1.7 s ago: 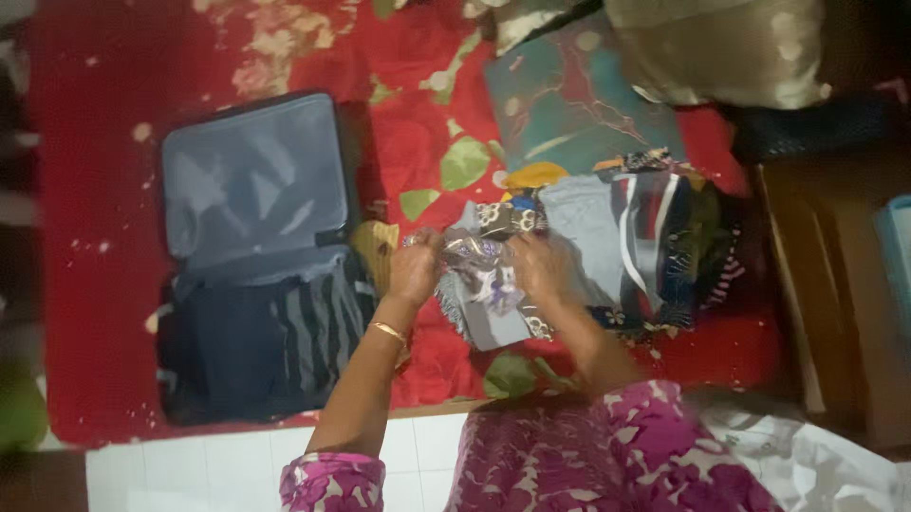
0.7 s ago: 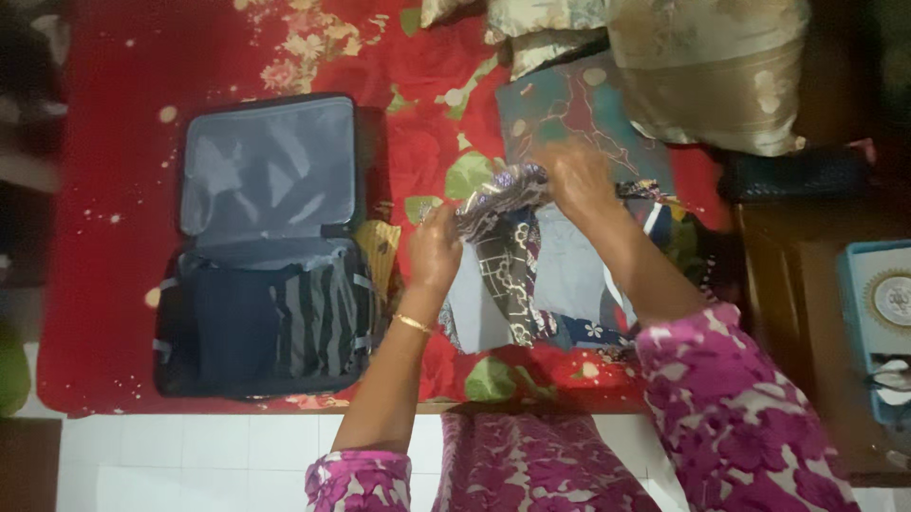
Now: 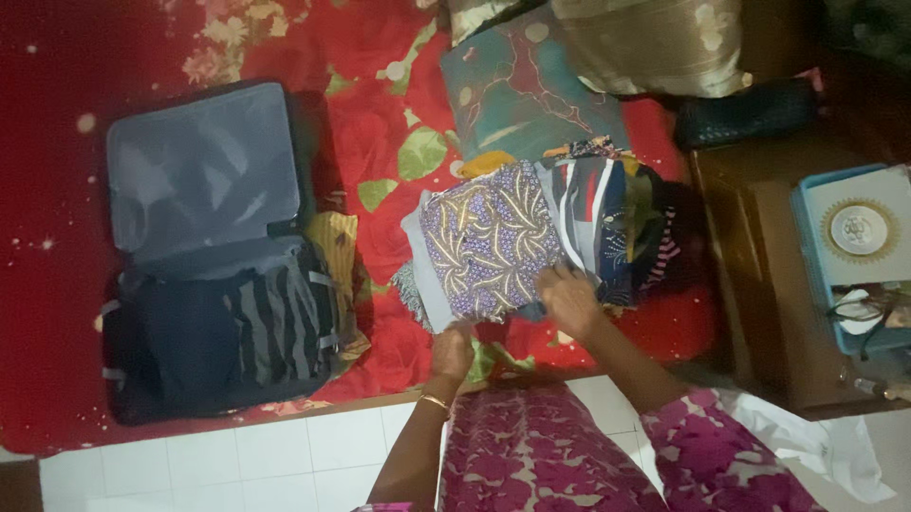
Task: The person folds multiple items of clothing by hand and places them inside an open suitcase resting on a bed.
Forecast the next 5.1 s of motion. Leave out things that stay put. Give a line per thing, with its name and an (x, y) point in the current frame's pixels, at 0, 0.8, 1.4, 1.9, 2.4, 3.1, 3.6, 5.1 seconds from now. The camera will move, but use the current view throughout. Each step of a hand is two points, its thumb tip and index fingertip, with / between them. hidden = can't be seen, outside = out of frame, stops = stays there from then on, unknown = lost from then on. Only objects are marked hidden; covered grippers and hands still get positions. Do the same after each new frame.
purple and gold batik garment: (491, 242) (477, 245) (481, 279) (433, 318) (377, 350) (279, 363) (232, 364) (219, 327)
left hand: (463, 341)/(467, 332) (462, 277)/(455, 283) (450, 297)/(438, 273) (414, 333)/(408, 297) (366, 370)/(348, 329) (268, 376)/(249, 344) (221, 381)/(196, 343) (210, 375)/(215, 361)
right hand: (550, 297)/(547, 290) (521, 243)/(533, 212) (501, 285)/(517, 266) (447, 320)/(461, 285) (390, 354)/(399, 315) (294, 363)/(297, 327) (247, 363)/(251, 328) (231, 378)/(227, 368)

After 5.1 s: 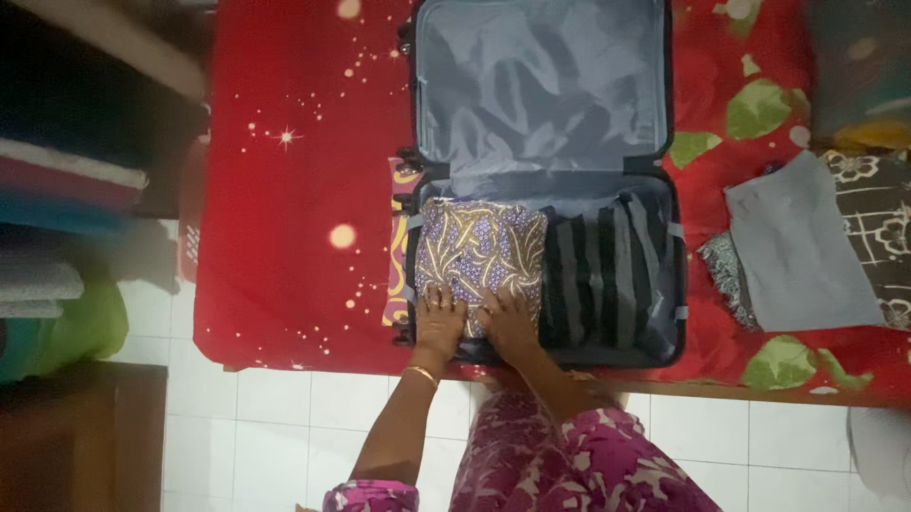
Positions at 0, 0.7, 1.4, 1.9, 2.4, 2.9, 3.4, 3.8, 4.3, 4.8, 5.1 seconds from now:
purple and gold batik garment: (481, 263) (480, 268) (469, 284) stops
plain light blue garment: (800, 245) (800, 245) (800, 245) (800, 245) (800, 245) (800, 245) (800, 245) (800, 245) (800, 245) (728, 245) (722, 245)
left hand: (458, 315)/(458, 300) (467, 327)/(457, 319) (542, 326)/(525, 296) (722, 355)/(710, 317) (807, 397)/(805, 352) (815, 403)/(818, 356) (865, 389)/(879, 348) (836, 378)/(827, 337) (800, 347)/(791, 310) (713, 309)/(708, 285) (703, 312)/(699, 298)
right hand: (486, 324)/(480, 312) (489, 330)/(491, 318) (610, 333)/(615, 300) (790, 365)/(817, 326) (862, 394)/(899, 355) (891, 415)/outside outside (898, 352)/outside (800, 310)/(798, 281) (772, 271)/(781, 238) (753, 264)/(754, 248)

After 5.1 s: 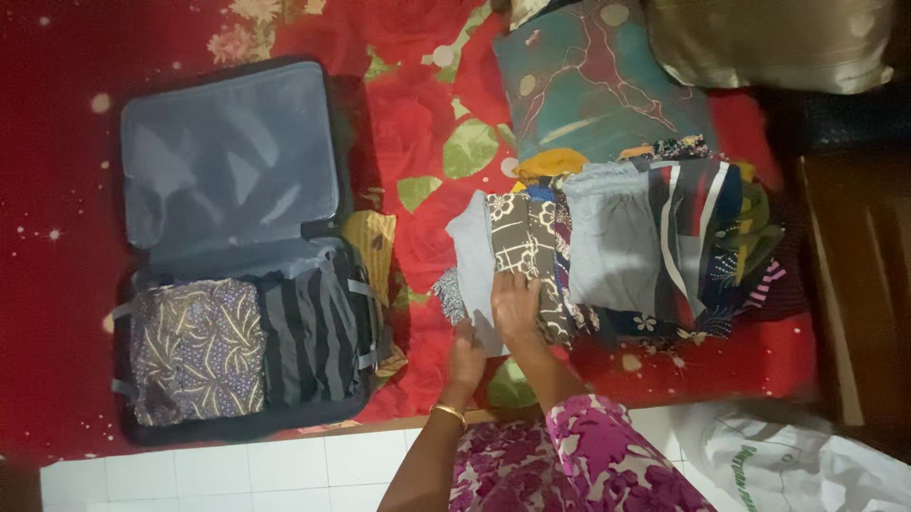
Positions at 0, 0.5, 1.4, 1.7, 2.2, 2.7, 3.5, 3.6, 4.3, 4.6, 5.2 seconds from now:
plain light blue garment: (475, 273) (471, 279) (576, 287) (659, 224) (646, 251) (652, 257) (656, 256) (654, 257) (656, 241) (619, 220) (668, 84)
left hand: (475, 339)/(473, 325) (472, 312)/(467, 273) (500, 306)/(508, 278) (558, 253)/(576, 219) (586, 324)/(580, 285) (721, 323)/(725, 287) (748, 319)/(728, 304) (757, 330)/(728, 305) (672, 303)/(655, 293) (532, 246)/(519, 256) (510, 170)/(512, 157)
right hand: (499, 289)/(501, 273) (496, 312)/(489, 301) (649, 260)/(635, 254) (774, 198)/(754, 187) (732, 261)/(735, 260) (686, 227)/(659, 202) (687, 234)/(684, 209) (680, 227)/(684, 201) (699, 191)/(709, 180) (676, 156)/(675, 147) (778, 56)/outside

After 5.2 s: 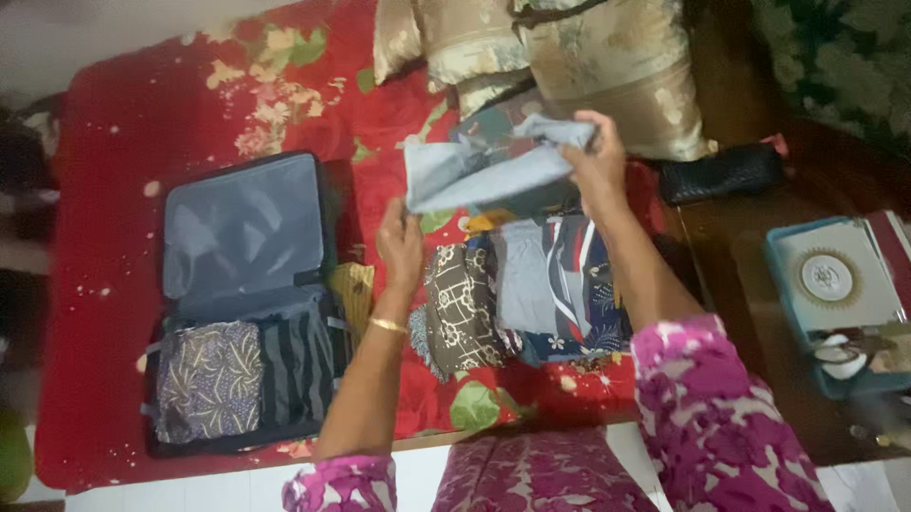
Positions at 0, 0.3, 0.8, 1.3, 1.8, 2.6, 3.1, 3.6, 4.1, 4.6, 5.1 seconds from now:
plain light blue garment: (495, 168) (539, 258) (545, 256) (541, 259) (539, 260) (524, 270) (522, 265) (527, 254) (538, 258) stops
left hand: (412, 217)/(414, 210) (459, 332)/(468, 314) (514, 338)/(504, 321) (531, 330)/(519, 318) (483, 326)/(479, 321) (433, 333)/(437, 334) (425, 333)/(427, 339) (503, 326)/(501, 313) (484, 316)/(481, 294) (462, 301)/(459, 293) (455, 287)/(459, 291)
right hand: (562, 151)/(578, 116) (583, 297)/(614, 270) (561, 307)/(559, 295) (554, 322)/(552, 308) (529, 316)/(531, 304) (431, 278)/(441, 251) (422, 279)/(424, 257) (502, 256)/(509, 231) (477, 268)/(473, 258) (474, 240)/(466, 224) (466, 304)/(474, 281)

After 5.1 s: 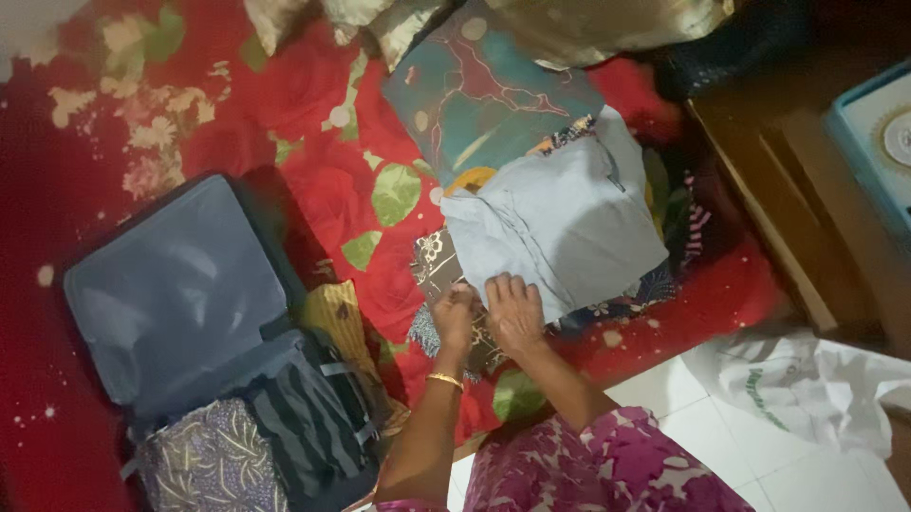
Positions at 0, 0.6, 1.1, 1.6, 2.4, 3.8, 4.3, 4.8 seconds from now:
plain light blue garment: (555, 228) (549, 242) (530, 263) (504, 289) (536, 262) (532, 293) (475, 364) (357, 458)
left hand: (468, 289)/(473, 292) (466, 267)/(464, 264) (417, 279)/(412, 280) (416, 266)/(415, 282) (526, 310)/(528, 309) (525, 338)/(514, 319) (465, 407)/(439, 366) (349, 487)/(326, 437)
right hand: (491, 313)/(492, 285) (512, 357)/(506, 344) (513, 378)/(502, 364) (552, 346)/(547, 345) (579, 283)/(603, 249) (551, 293)/(564, 288) (493, 329)/(483, 297) (386, 408)/(384, 364)

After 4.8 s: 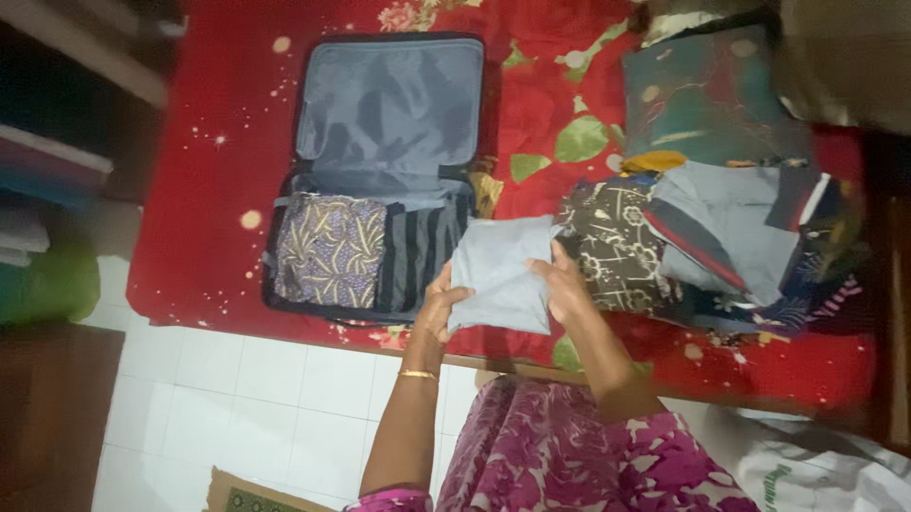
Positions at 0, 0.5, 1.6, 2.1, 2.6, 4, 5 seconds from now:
plain light blue garment: (501, 274) (421, 233) (427, 254) (407, 254) stops
grey garment with red, white and navy stripes: (729, 230) (729, 230) (729, 230) (729, 230) (729, 230) (672, 237) (690, 254)
left hand: (472, 296)/(470, 256) (390, 259)/(386, 218) (414, 317)/(417, 303) (428, 318)/(424, 297) (495, 322)/(496, 304) (642, 286)/(643, 287) (659, 328)/(665, 300)
right hand: (528, 263)/(537, 238) (445, 227)/(455, 199) (427, 334)/(435, 317) (438, 298)/(439, 280) (532, 300)/(541, 279) (669, 256)/(664, 243) (677, 289)/(692, 262)

